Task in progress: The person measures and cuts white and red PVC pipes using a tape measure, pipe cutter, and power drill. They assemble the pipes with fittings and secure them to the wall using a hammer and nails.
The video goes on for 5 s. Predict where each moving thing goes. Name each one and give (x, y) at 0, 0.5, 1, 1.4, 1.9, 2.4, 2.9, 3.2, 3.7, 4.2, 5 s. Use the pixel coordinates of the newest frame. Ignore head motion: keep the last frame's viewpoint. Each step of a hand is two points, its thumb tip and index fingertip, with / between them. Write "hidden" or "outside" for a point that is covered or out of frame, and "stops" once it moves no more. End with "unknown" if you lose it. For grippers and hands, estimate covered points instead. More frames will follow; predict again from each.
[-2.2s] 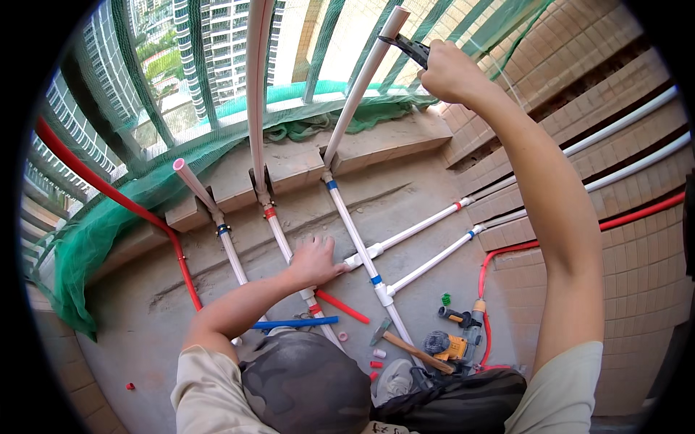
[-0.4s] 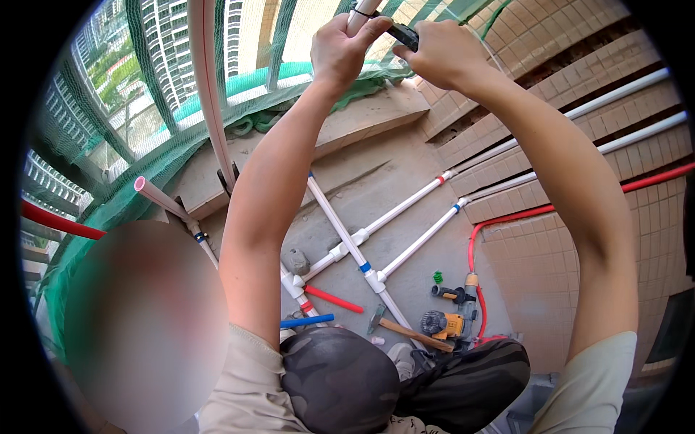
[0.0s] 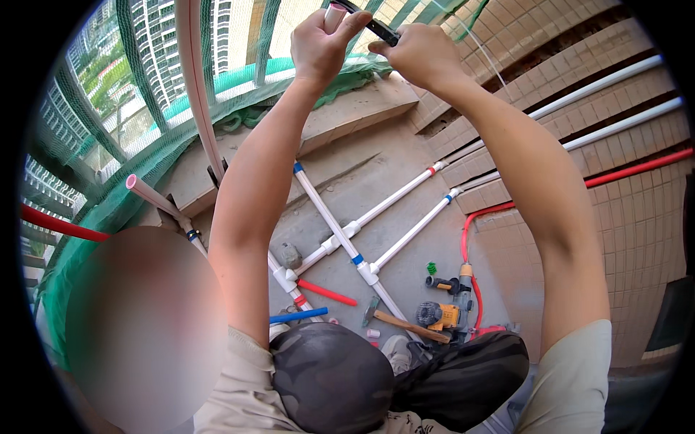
black pipe cutter: (378, 28) (394, 233) (420, 317) (410, 322) (423, 333) (418, 317) (448, 281) (424, 272) stops
tape measure: (288, 255) (288, 255) (288, 255) (288, 255) (288, 255) (288, 255) (288, 255) (288, 255) (309, 247) (366, 283) (256, 298)
short white pipe offcut: hidden (303, 186) (303, 186) (303, 186) (273, 170) (381, 258) (390, 220) stops
left hand: (364, 17)/(340, 37) (354, 26)/(334, 35) (310, 59)/(287, 57) (277, 166)/(265, 156) (276, 181)/(272, 175) (374, 260)/(366, 255) (309, 266)/(301, 250) (284, 291)/(264, 265) (317, 257)/(297, 240) (381, 300)/(360, 270) (235, 269)/(257, 269)
right hand: (370, 48)/(402, 55) (401, 253)/(420, 248) (422, 334)/(428, 324) (411, 344)/(411, 331) (421, 349)/(421, 342) (416, 334)/(417, 332) (442, 294)/(461, 277) (424, 281)/(442, 261) (402, 307)/(398, 285) (399, 285)/(384, 263) (288, 292)/(286, 276)

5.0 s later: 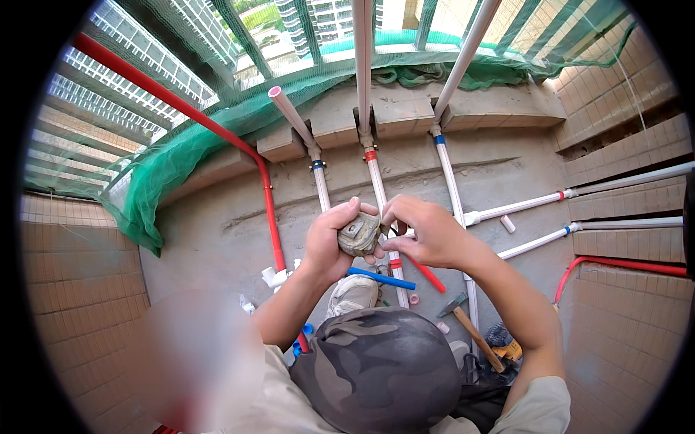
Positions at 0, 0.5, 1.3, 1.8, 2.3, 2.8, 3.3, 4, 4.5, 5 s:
black pipe cutter: (518, 291) (518, 291) (518, 291) (518, 291) (518, 291) (518, 291) (518, 291) (527, 282) (572, 103) outside
tape measure: (359, 233) (267, 307) (265, 348) (326, 154) (363, 56) (349, 54) (372, 49) (380, 62) stops
left hand: (351, 200)/(372, 209) (277, 286)/(283, 286) (254, 324)/(256, 317) (293, 120)/(318, 112) (336, 15)/(362, 14) (323, 19)/(343, 9) (338, 18)/(352, 8) (351, 33)/(374, 31) (354, 33)/(367, 22) (356, 33)/(369, 21)
right hand: (392, 241)/(398, 226) (494, 169)/(482, 153) (499, 9)/(462, 8) (342, 72)/(347, 70) (361, 63)/(362, 61) (504, 219)/(507, 208) (503, 315)/(533, 283) (523, 295)/(534, 288) (570, 139)/(581, 107) outside

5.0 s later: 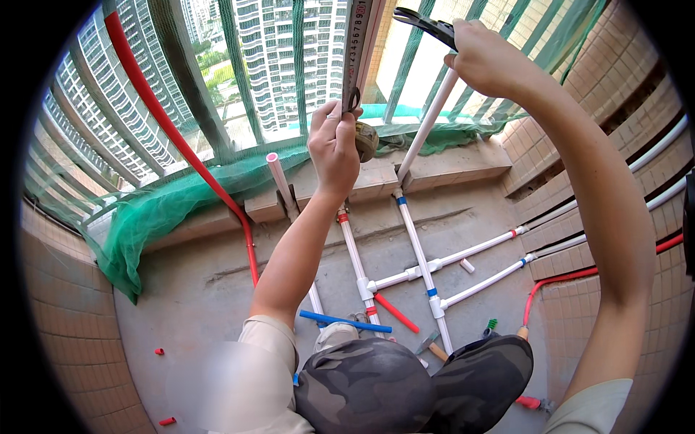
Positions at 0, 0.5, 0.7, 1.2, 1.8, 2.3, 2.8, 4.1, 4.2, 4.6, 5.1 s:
black pipe cutter: (432, 28) (429, 30) (431, 30) (426, 30) (424, 28) (423, 29) (427, 29) (415, 19) (415, 17) (413, 17) (406, 20)
tape measure: (364, 141) (366, 138) (369, 138) (371, 138) (369, 138) (368, 138) (370, 137) (369, 139) (369, 137) (369, 138) (262, 278)
left hand: (347, 117)/(356, 106) (350, 114)/(360, 106) (350, 113)/(363, 107) (353, 114)/(361, 103) (350, 113)/(362, 106) (350, 113)/(363, 106) (350, 113)/(363, 106) (350, 114)/(360, 102) (350, 114)/(360, 103) (351, 114)/(361, 103) (271, 257)/(237, 219)
right hand: (451, 56)/(464, 48) (435, 47)/(453, 51) (441, 41)/(453, 48) (438, 42)/(449, 50) (436, 41)/(448, 49) (434, 40)/(448, 50) (427, 41)/(444, 46) (428, 37)/(435, 30) (428, 36)/(435, 25) (432, 39)/(441, 26) (438, 38)/(440, 35)

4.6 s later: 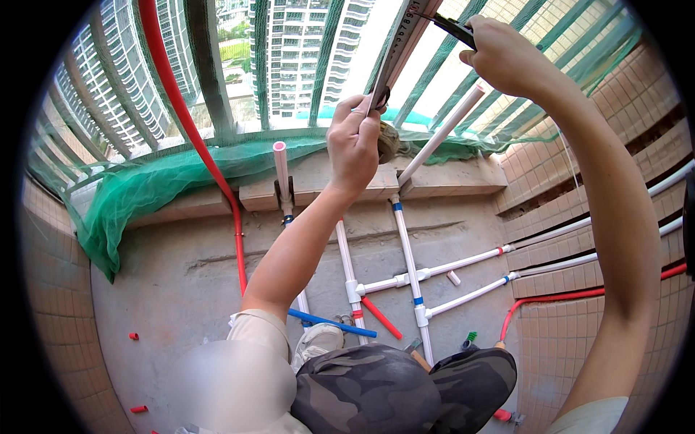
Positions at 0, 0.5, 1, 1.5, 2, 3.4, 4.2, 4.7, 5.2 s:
black pipe cutter: (452, 28) (454, 28) (458, 29) (461, 35) (457, 29) (457, 27) (515, 109) (478, 312) (464, 329)
tape measure: (386, 141) (253, 274) (242, 336) hidden hidden hidden hidden hidden hidden
short white pipe offcut: hidden hidden hidden hidden hidden hidden (428, 160) (414, 337) (414, 337)
left hand: (372, 113)/(382, 103) (266, 252)/(232, 208) (263, 349)/(234, 310) (368, 176)/(337, 126) (454, 43)/(423, 60) outside (426, 185)/(420, 175) (359, 328)/(356, 302) (258, 335)/(246, 306)
right hand: (467, 54)/(477, 43) (473, 54)/(474, 51) (467, 55)/(464, 56) (471, 60)/(475, 50) (464, 58)/(471, 45) (448, 54)/(473, 58) (473, 123)/(480, 139) (468, 323)/(487, 319) (445, 299)/(445, 278)

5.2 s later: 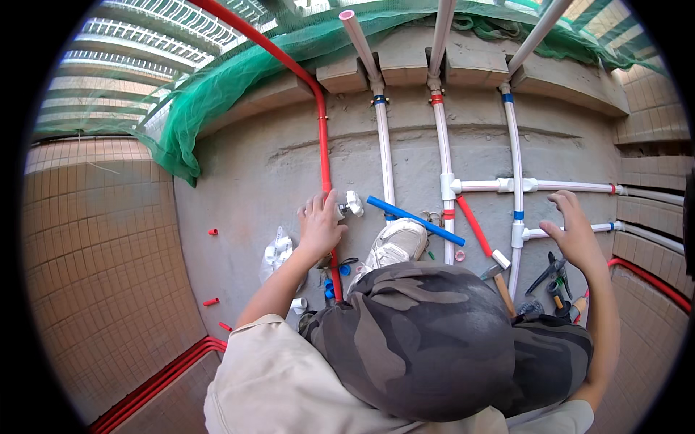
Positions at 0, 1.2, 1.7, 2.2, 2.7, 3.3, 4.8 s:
tape measure: hidden (431, 196) (438, 245) (431, 183) (372, 196) (392, 197) (409, 137)
left hand: (340, 222)/(331, 190) (439, 211)/(442, 177) (425, 244)/(438, 212) (440, 180)/(429, 179) (374, 199)/(368, 188) (388, 175)/(388, 182) (409, 94)/(405, 111)
right hand: (549, 227)/(556, 201) (441, 205)/(446, 185) (651, 160)/(650, 134) (480, 203)/(472, 177) unknown

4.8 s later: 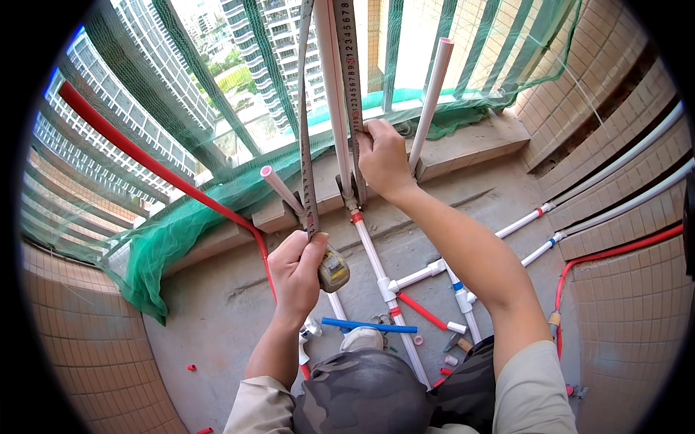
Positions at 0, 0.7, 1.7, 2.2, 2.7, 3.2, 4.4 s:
tape measure: (331, 270) (350, 267) (349, 324) outside outside (229, 401) (195, 186)
left hand: (320, 239)/(321, 252) (380, 262)/(355, 245) (339, 320)/(330, 302) outside outside (204, 377)/(217, 368) (154, 170)/(174, 162)
right hand: (360, 133)/(361, 130) (438, 160)/(429, 150) (615, 186)/(611, 174) unknown

